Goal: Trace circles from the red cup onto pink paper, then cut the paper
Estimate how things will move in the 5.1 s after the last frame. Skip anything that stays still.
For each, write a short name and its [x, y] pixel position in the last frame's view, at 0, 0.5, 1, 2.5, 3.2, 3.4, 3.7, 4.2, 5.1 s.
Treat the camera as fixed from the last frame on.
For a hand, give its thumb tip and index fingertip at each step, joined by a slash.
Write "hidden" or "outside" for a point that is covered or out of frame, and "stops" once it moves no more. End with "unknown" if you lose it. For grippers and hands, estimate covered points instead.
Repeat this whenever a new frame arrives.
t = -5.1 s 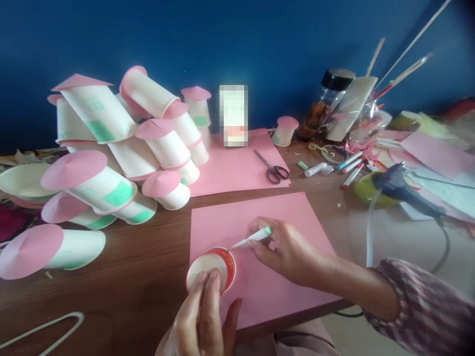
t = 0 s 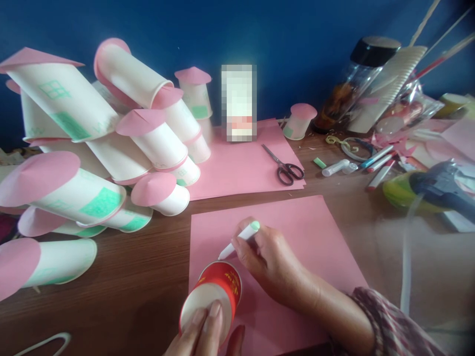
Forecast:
red paper cup: hidden hidden hidden [219, 303] [221, 307] [222, 311] stops
white marker with green end: [239, 240] [248, 248] [269, 270] [255, 256] [281, 296] [290, 321] [305, 299] [279, 282] [281, 299]
right hand: [238, 240]/[241, 251] [245, 249]/[252, 260] [266, 271]/[272, 285] [255, 259]/[259, 266] [280, 300]/[277, 306] [289, 322]/[284, 326] [298, 302]/[288, 295] [273, 284]/[272, 286] [274, 300]/[276, 306]

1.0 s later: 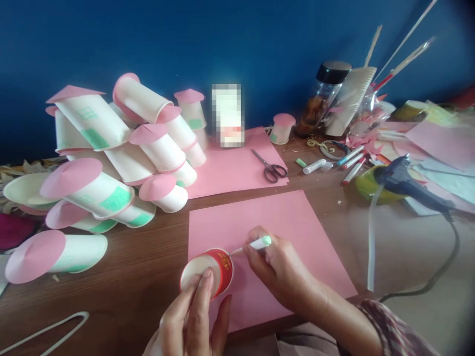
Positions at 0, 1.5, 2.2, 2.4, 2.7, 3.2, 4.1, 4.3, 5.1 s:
red paper cup: hidden [211, 274] [213, 276] [213, 278] [214, 277] [213, 279] [214, 278] [214, 278] [214, 287]
white marker with green end: [252, 246] [241, 236] [261, 266] [268, 284] [279, 265] [260, 256] [261, 268] [263, 274] [296, 294]
right hand: [249, 248]/[254, 257] [241, 239]/[244, 244] [260, 269]/[258, 274] [266, 284]/[263, 288] [273, 267]/[267, 264] [254, 257]/[255, 260] [255, 269]/[258, 275] [259, 277]/[260, 280] [289, 296]/[286, 293]

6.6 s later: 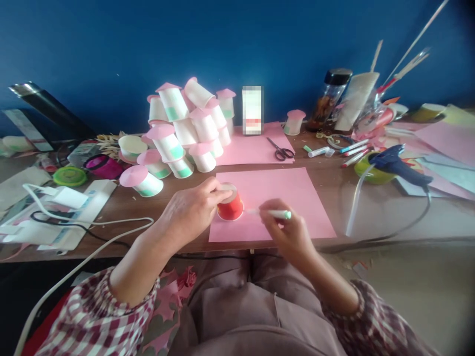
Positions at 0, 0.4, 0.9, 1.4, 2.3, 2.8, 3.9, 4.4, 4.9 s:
white marker with green end: [269, 213] [232, 243] [218, 241] [217, 238] [214, 236] [217, 237] [240, 242] [238, 240] [243, 238]
right hand: [263, 213]/[260, 215] [229, 244]/[223, 239] [220, 241]/[214, 235] [220, 237]/[214, 232] [219, 233]/[215, 232] [220, 236]/[218, 236] [236, 241]/[230, 236] [235, 237]/[230, 234] [239, 236]/[234, 233]

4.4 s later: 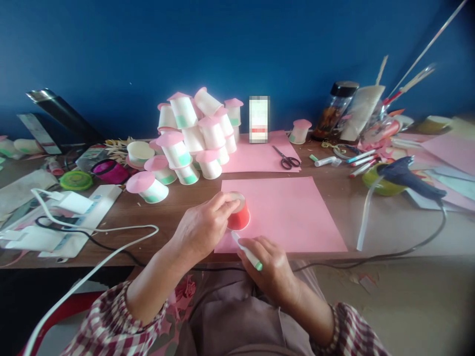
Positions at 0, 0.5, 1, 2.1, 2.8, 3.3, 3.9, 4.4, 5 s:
white marker with green end: [247, 251] [251, 249] [268, 237] [269, 221] [268, 236] [265, 247] [257, 249] [259, 245] [262, 241]
left hand: [227, 212]/[242, 201] [236, 216]/[244, 202] stops
right hand: [243, 249]/[238, 244] [247, 248]/[242, 244] [263, 235]/[258, 236] [267, 220]/[263, 216] [264, 234]/[260, 231] [261, 244]/[256, 242] [252, 247]/[248, 245] [254, 244]/[251, 241] [258, 239]/[254, 238]

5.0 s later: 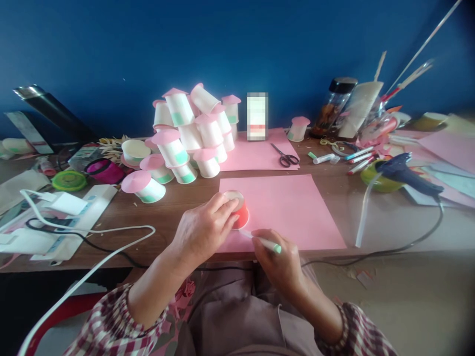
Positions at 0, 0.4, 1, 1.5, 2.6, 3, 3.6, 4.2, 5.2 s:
red paper cup: [237, 210] [238, 211] [237, 210] [237, 210] [236, 209] [220, 190] [212, 198] [215, 208] [278, 210]
white marker with green end: [261, 240] [267, 237] [270, 231] [269, 229] [289, 230] [291, 230] [311, 228] [280, 245] [313, 198]
left hand: [235, 215]/[240, 200] [235, 215]/[239, 202] [235, 214]/[240, 200] [235, 215]/[240, 200] [235, 215]/[237, 199] [216, 199]/[211, 179] [216, 214]/[181, 188] [220, 226]/[192, 199] [266, 257]/[267, 248]
right hand: [257, 238]/[253, 237] [262, 232]/[257, 235] [266, 228]/[261, 227] [266, 227]/[261, 224] [292, 219]/[284, 228] [296, 219]/[288, 227] [301, 236]/[294, 224] [280, 253]/[268, 239] [287, 215]/[302, 192]

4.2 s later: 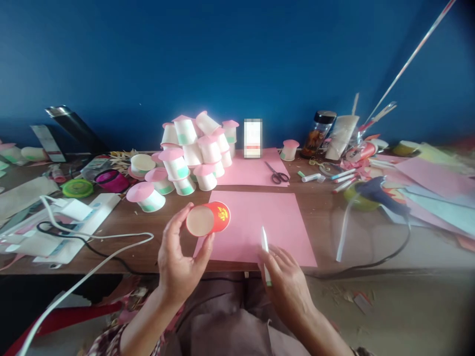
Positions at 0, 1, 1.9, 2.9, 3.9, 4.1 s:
red paper cup: [209, 219] [265, 223] [246, 218] stops
white marker with green end: [266, 256] [293, 214] [267, 207] [264, 206] stops
left hand: [212, 235]/[190, 210] [253, 267]/[254, 259] [252, 261]/[253, 252] [250, 259]/[250, 252] stops
right hand: [266, 264]/[255, 249] [271, 228]/[285, 208] [251, 224]/[260, 202] [249, 224]/[257, 201] [246, 223]/[253, 203] [245, 223]/[253, 203]

